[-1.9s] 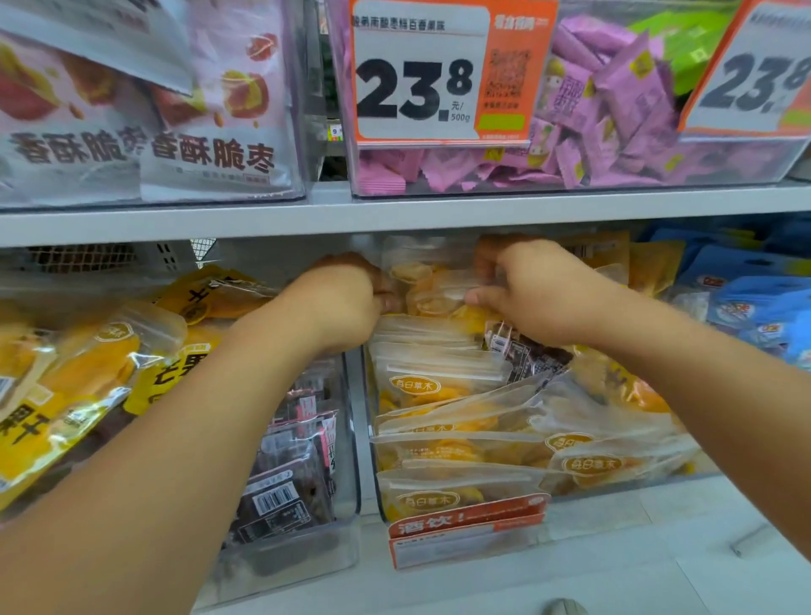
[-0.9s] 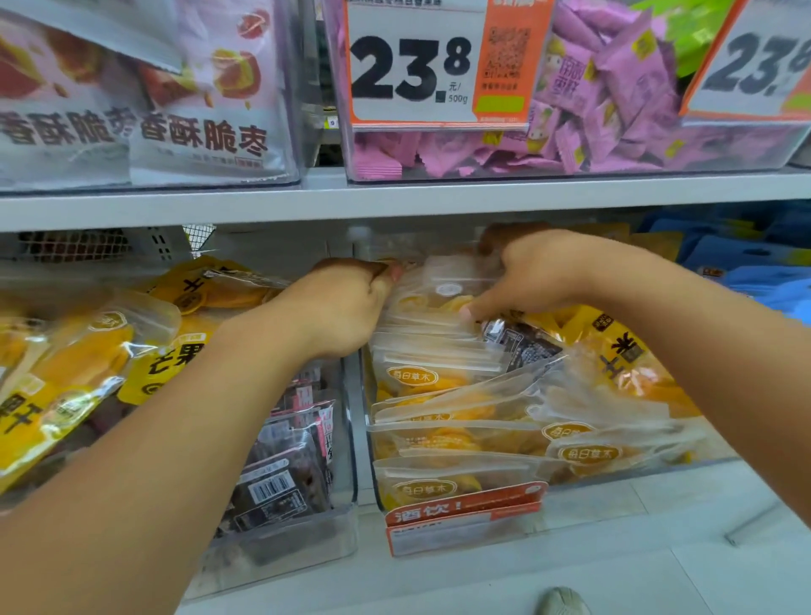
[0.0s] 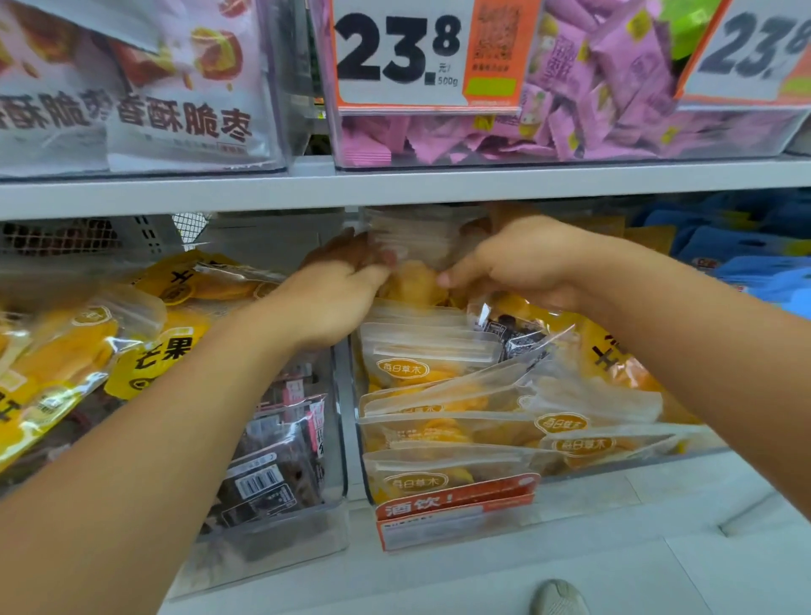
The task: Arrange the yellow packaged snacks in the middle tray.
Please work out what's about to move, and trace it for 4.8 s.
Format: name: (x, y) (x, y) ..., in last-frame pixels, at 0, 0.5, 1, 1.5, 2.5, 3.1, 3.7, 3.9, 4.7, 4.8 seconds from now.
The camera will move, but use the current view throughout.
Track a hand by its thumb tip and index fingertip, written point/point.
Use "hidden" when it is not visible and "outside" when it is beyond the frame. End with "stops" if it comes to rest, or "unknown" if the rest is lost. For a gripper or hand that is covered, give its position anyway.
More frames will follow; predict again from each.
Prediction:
clear-topped dried mango pouch: (413, 273) (401, 282) (398, 281) (418, 284) (413, 278) (411, 273) (412, 270) (406, 268) stops
dark dried plum packet: (512, 334) (512, 334) (512, 334) (512, 334) (512, 334) (512, 334) (512, 334) (497, 327) (123, 458) (141, 446)
left hand: (394, 247)/(397, 266) (389, 255)/(386, 203) (388, 258)/(395, 251) (417, 262)/(391, 279) (427, 269)/(402, 260) (415, 261)/(390, 269) (419, 247)/(391, 214) (415, 250)/(391, 215) (106, 549)/(125, 458) (122, 503)/(101, 484)
right hand: (440, 287)/(448, 280) (412, 315)/(397, 223) (398, 308)/(400, 276) (445, 309)/(457, 289) (444, 283)/(439, 241) (493, 212)/(493, 213) (509, 286)/(519, 257) (496, 329)/(522, 319) (185, 456)/(133, 348) (152, 452)/(84, 380)

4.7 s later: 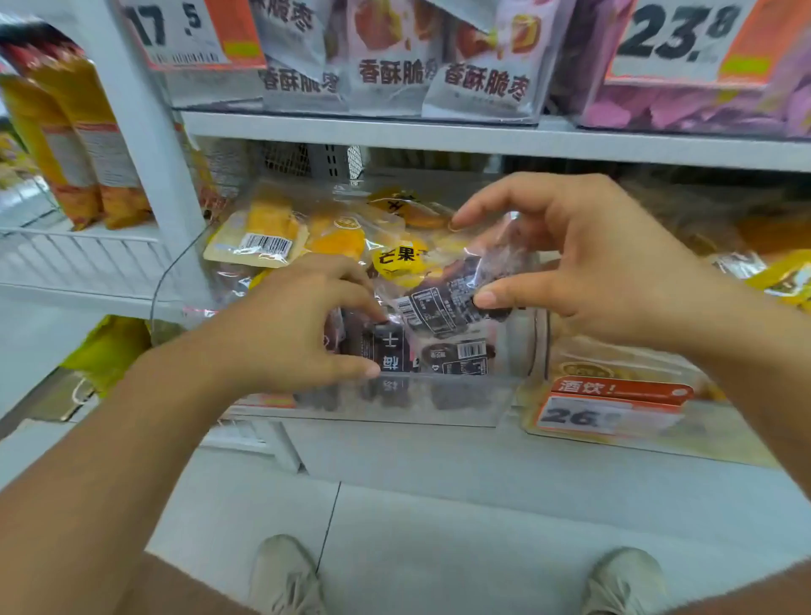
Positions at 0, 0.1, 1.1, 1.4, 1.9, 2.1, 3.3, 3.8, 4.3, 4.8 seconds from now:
dark dried plum packet: (454, 294) (422, 303) (362, 337) (389, 341) hidden hidden hidden hidden hidden hidden
clear and yellow dried mango pouch: (648, 223) (648, 223) (648, 223) (648, 223) (648, 223) (648, 223) (603, 225) (562, 208) (573, 220) (567, 220)
left hand: (386, 362)/(385, 316) (380, 344)/(367, 329) (329, 341)/(335, 257) (423, 288)/(414, 255) (693, 361)/(632, 310) (675, 323)/(618, 275) (605, 261)/(586, 276) (617, 236)/(530, 247) (589, 241)/(561, 247) (590, 247)/(570, 215)
right hand: (477, 305)/(459, 232) (443, 303)/(419, 249) (371, 364)/(388, 350) (470, 266)/(478, 260) (691, 365)/(659, 289) (655, 327)/(635, 255) (671, 251)/(651, 231) (588, 205)/(574, 204) (598, 257)/(593, 220) (573, 215)/(572, 228)

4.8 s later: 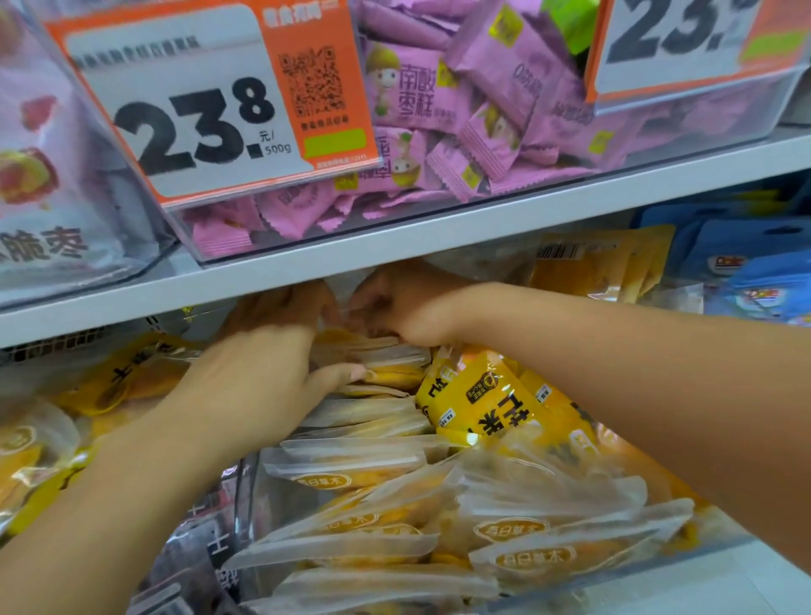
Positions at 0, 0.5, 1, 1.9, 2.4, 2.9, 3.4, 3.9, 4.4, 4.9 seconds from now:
clear and yellow dried mango pouch: (345, 323) (362, 317) (362, 317) (363, 338) (354, 325) (343, 354) (305, 356) (312, 366) hidden hidden
yellow-label dried mango pouch: (479, 399) (479, 399) (479, 399) (479, 399) (479, 399) (479, 399) (479, 399) (439, 379) (283, 351) (357, 352)
left hand: (363, 359)/(336, 321) (345, 363)/(363, 371) (342, 356)/(349, 374) (362, 318)/(349, 313) (341, 302)/(332, 267) (322, 309)/(321, 324) (316, 455)/(335, 416) (284, 407)/(328, 401) (303, 436)/(303, 343) (256, 357)/(238, 345)
right hand: (349, 316)/(357, 330) (455, 334)/(449, 344) (437, 341)/(414, 342) (381, 331)/(393, 337) (389, 345)/(389, 345) (343, 426)/(339, 347) (326, 361)/(352, 329) (436, 380)/(445, 364) (330, 320)/(307, 311) (419, 381)/(437, 380)

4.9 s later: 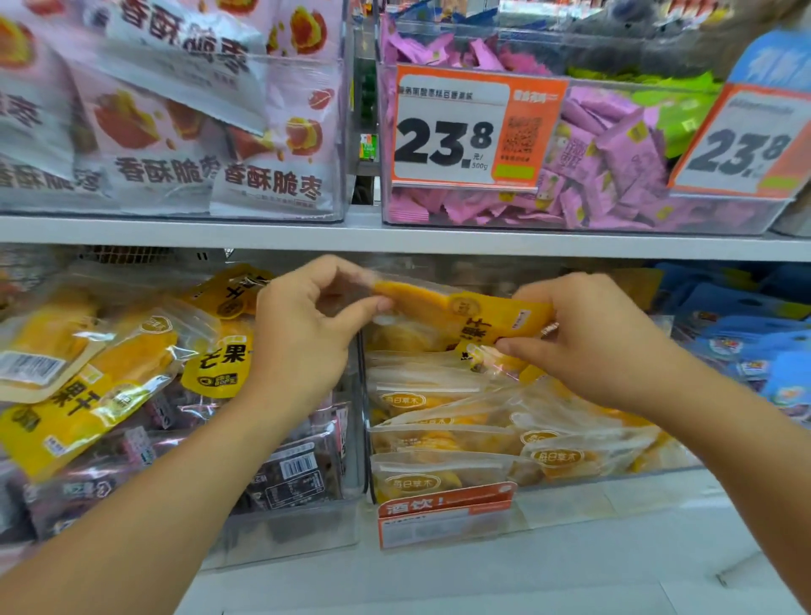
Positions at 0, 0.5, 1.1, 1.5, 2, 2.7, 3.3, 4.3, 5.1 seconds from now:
yellow-label dried mango pouch: (456, 313) (429, 334) (425, 341) (419, 343) (425, 344) hidden hidden hidden hidden
dried mango pouch with oval logo: (555, 425) (555, 425) (555, 425) (555, 425) (555, 425) (555, 425) (555, 425) (555, 425) (533, 350)
left hand: (385, 300)/(382, 287) (419, 320)/(428, 284) (409, 330)/(374, 302) (414, 338)/(395, 308) (421, 372)/(414, 360) (421, 340)/(420, 292) (432, 296)/(443, 321) (442, 394)/(445, 297) (431, 349)/(410, 351)
right hand: (495, 344)/(510, 346) (444, 345)/(455, 351) (446, 365)/(450, 345) (431, 336)/(439, 337) (418, 326)/(443, 331) (482, 351)/(450, 288) (449, 371)/(469, 375) (465, 344)/(477, 363) (567, 273)/(572, 288)

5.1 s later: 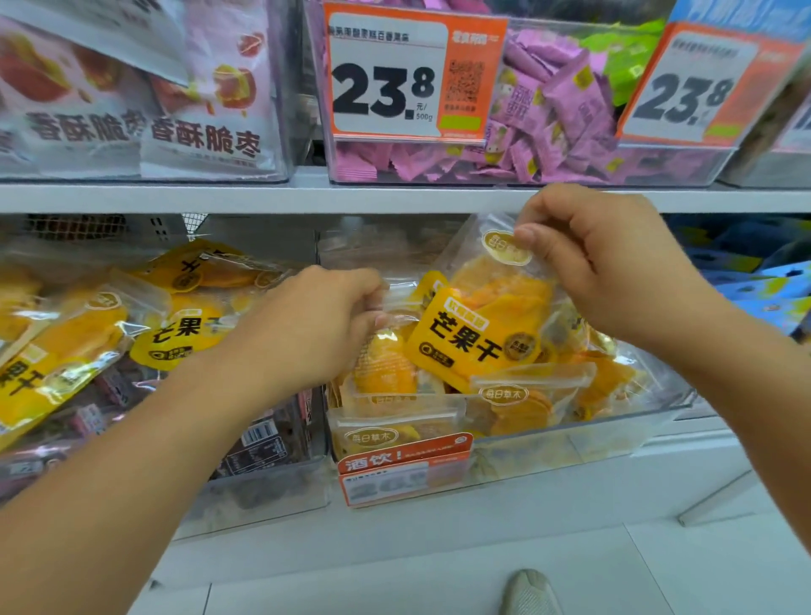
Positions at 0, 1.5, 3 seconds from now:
dried mango pouch with oval logo: (488, 308) (391, 388) hidden
left hand: (391, 313)/(369, 315) (390, 314)/(412, 299) (508, 494)/(491, 329)
right hand: (519, 229)/(525, 244) (357, 380)/(382, 385) (540, 457)/(538, 424)

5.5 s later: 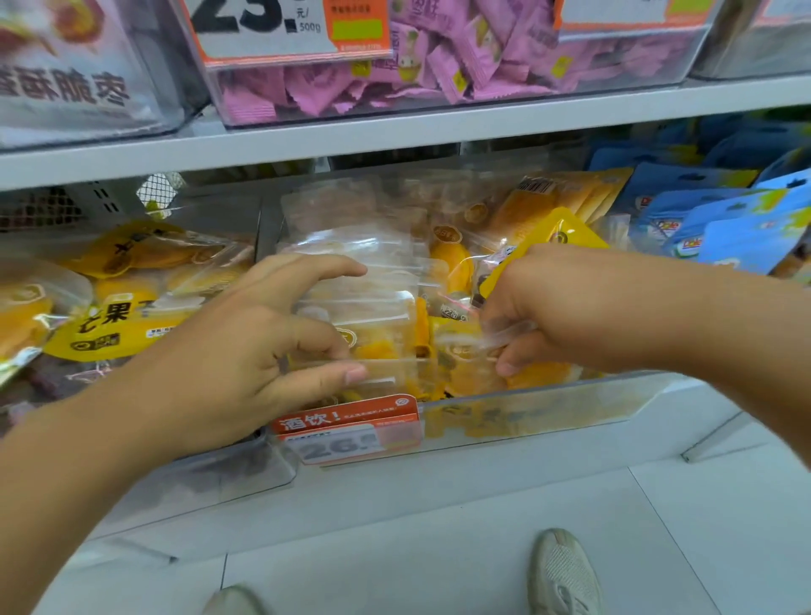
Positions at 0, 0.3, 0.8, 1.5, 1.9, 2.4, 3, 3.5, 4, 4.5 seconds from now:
yellow dried mango zip pouch: (488, 355) (473, 349) (528, 212) (486, 321) (489, 333) (483, 328) hidden hidden hidden hidden
pair of yellow dried mango pouches: (547, 247) (547, 247) (547, 247) (547, 247) (547, 247) (554, 258) (583, 204) (494, 224) (532, 177) (497, 201)
left hand: (357, 361)/(361, 351) (341, 284)/(359, 314) (462, 332)/(453, 248) (360, 282)/(334, 319) (356, 292)/(348, 327) (390, 225)/(385, 230) (539, 375)/(515, 379) (459, 249)/(454, 207) (436, 179)/(460, 174) (428, 208)/(441, 187)
right hand: (491, 374)/(531, 351) (444, 379)/(448, 318) (544, 220)/(527, 176) (485, 313)/(580, 315) (516, 337)/(577, 337) (561, 233)/(539, 178) (626, 193)/(618, 197) (556, 240)/(524, 223) (618, 119)/(640, 82) (611, 178)/(609, 165)

